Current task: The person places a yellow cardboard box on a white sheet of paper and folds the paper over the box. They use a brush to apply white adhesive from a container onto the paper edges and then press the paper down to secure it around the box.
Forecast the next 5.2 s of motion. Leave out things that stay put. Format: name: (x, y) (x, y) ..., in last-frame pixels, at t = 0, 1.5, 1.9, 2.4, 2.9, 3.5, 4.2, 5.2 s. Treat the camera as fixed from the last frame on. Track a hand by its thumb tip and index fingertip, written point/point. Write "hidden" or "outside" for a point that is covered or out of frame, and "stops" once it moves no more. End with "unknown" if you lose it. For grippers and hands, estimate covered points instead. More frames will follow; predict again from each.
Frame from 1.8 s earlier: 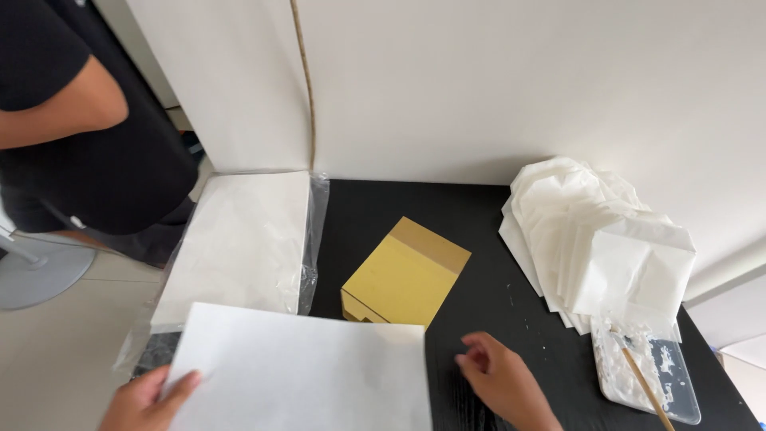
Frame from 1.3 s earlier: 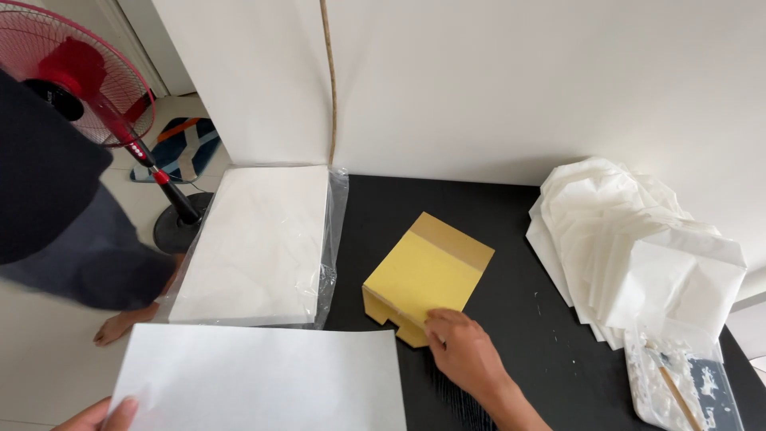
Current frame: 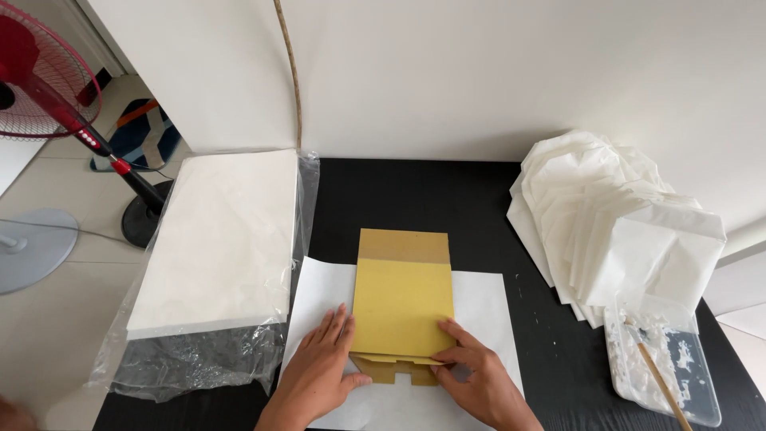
white paper sheet: (401, 402) (401, 410) (401, 410) (401, 410) (401, 410) (404, 411) (404, 409) (391, 382)
flat yellow cardboard box: (403, 305) (404, 325) (406, 323) (409, 295) (405, 291) (408, 300) stops
left hand: (367, 376)/(350, 318) (378, 369)/(352, 318) (375, 371)/(357, 322) (373, 370)/(354, 325) (343, 356)/(299, 323) (315, 320)/(290, 306) (339, 302)/(334, 321) (402, 307)/(379, 287)
right hand: (434, 369)/(428, 365) (438, 361)/(451, 315) (447, 268)/(469, 260) (430, 296)/(445, 272) (419, 321)/(448, 275) (420, 322)/(447, 276) (416, 330)/(438, 284) (430, 325)/(444, 283)

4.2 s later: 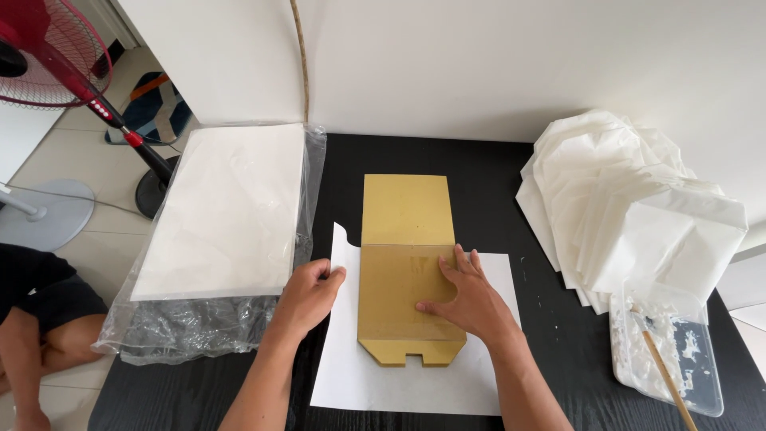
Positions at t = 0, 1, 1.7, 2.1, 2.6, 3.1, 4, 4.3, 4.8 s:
white paper sheet: (401, 381) (389, 354) (394, 384) (391, 383) (398, 384) (400, 382) (387, 347) (390, 347) (390, 354)
left hand: (341, 274)/(335, 292) (402, 282)/(381, 261) (311, 292)/(303, 289) (321, 263)/(314, 270) (348, 255)/(345, 265) (356, 257)/(352, 269) (395, 266)/(391, 275) (399, 278)/(392, 278) (401, 320)/(394, 270)

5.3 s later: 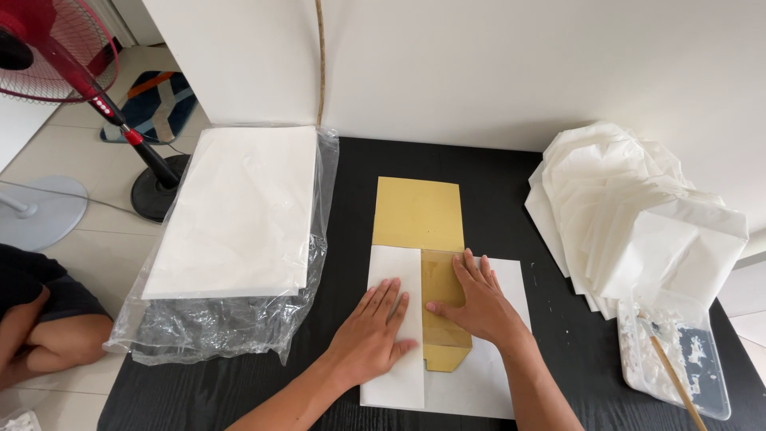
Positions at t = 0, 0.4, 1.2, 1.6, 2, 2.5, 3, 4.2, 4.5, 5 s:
white paper sheet: (409, 365) (411, 355) (407, 347) (493, 341) (421, 349) (423, 348) (463, 328) (438, 322) (441, 337) (438, 341)
left hand: (415, 339)/(407, 293) (416, 411)/(415, 300) (407, 310)/(412, 283) (412, 315)/(409, 270) (418, 318)/(411, 265) (429, 324)/(416, 266) (429, 319)/(418, 265) (437, 328)/(428, 271) stops
right hand: (429, 302)/(458, 256) (429, 303)/(458, 256) (465, 300)/(501, 262) (497, 292)/(529, 264) (542, 289)/(486, 293) (511, 295)/(482, 266) (481, 295)/(491, 263) (439, 353)/(457, 305) (446, 427)/(474, 370) outside/(498, 376)

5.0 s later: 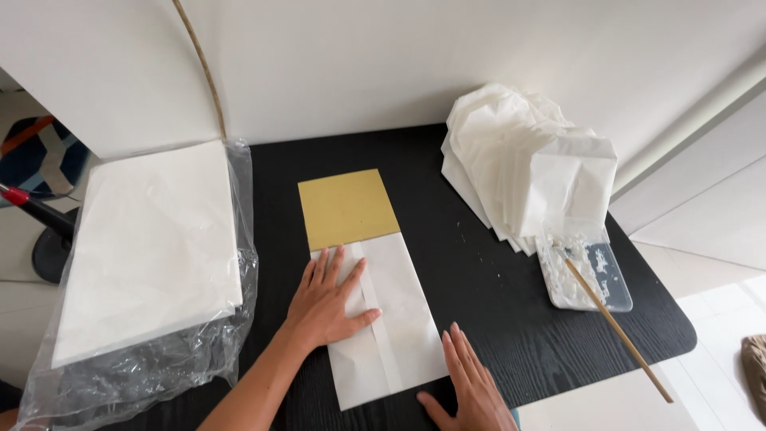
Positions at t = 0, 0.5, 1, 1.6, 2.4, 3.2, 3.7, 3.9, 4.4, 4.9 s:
white paper sheet: (383, 321) (376, 334) (442, 304) (444, 297) (443, 300) stops
wooden-handled brush: (613, 323) (613, 323) (614, 325) (668, 295) (522, 252) (521, 249) (522, 249) (516, 242) stops
left hand: (379, 313)/(362, 260) (375, 246)/(360, 215) (435, 244)/(432, 217) (435, 239)/(428, 238) (434, 238)/(426, 234) stops
right hand: (419, 402)/(444, 337) (455, 372)/(458, 358) (596, 388)/(637, 389) (722, 356)/(697, 353) (568, 288)/(555, 291) (559, 284)/(547, 286) (559, 282)/(546, 287) (551, 278)/(540, 280) stops

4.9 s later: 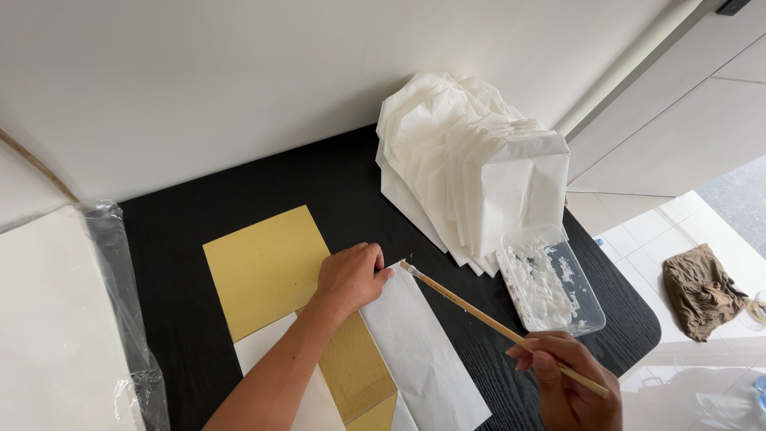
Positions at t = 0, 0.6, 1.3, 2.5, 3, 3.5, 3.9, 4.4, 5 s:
white paper sheet: (407, 353) (407, 352) (409, 352) (407, 358) (406, 364) (406, 356) (407, 362) (405, 339) (401, 325)
wooden-handled brush: (503, 329) (495, 322) (531, 373) (539, 422) outside outside outside (677, 369) (653, 337)
right hand: (541, 350)/(526, 344) (534, 338)/(520, 335) (578, 388)/(559, 390) outside outside outside outside outside/(727, 390) (759, 344)/(709, 350)

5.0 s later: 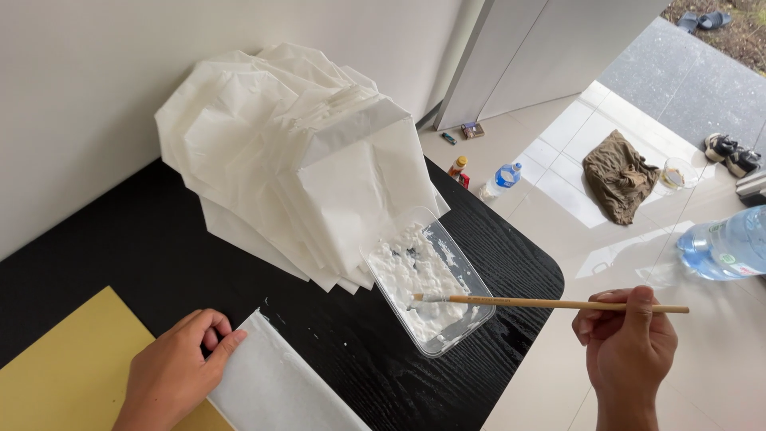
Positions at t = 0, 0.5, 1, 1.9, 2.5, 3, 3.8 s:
white paper sheet: (275, 389) (284, 399) (286, 400) (291, 421) stops
wooden-handled brush: (548, 303) (547, 330) (567, 327) (528, 389) outside outside outside
right hand: (647, 286)/(603, 304) (627, 338)/(602, 336) (635, 350)/(618, 338) (624, 415)/(597, 406) outside outside outside

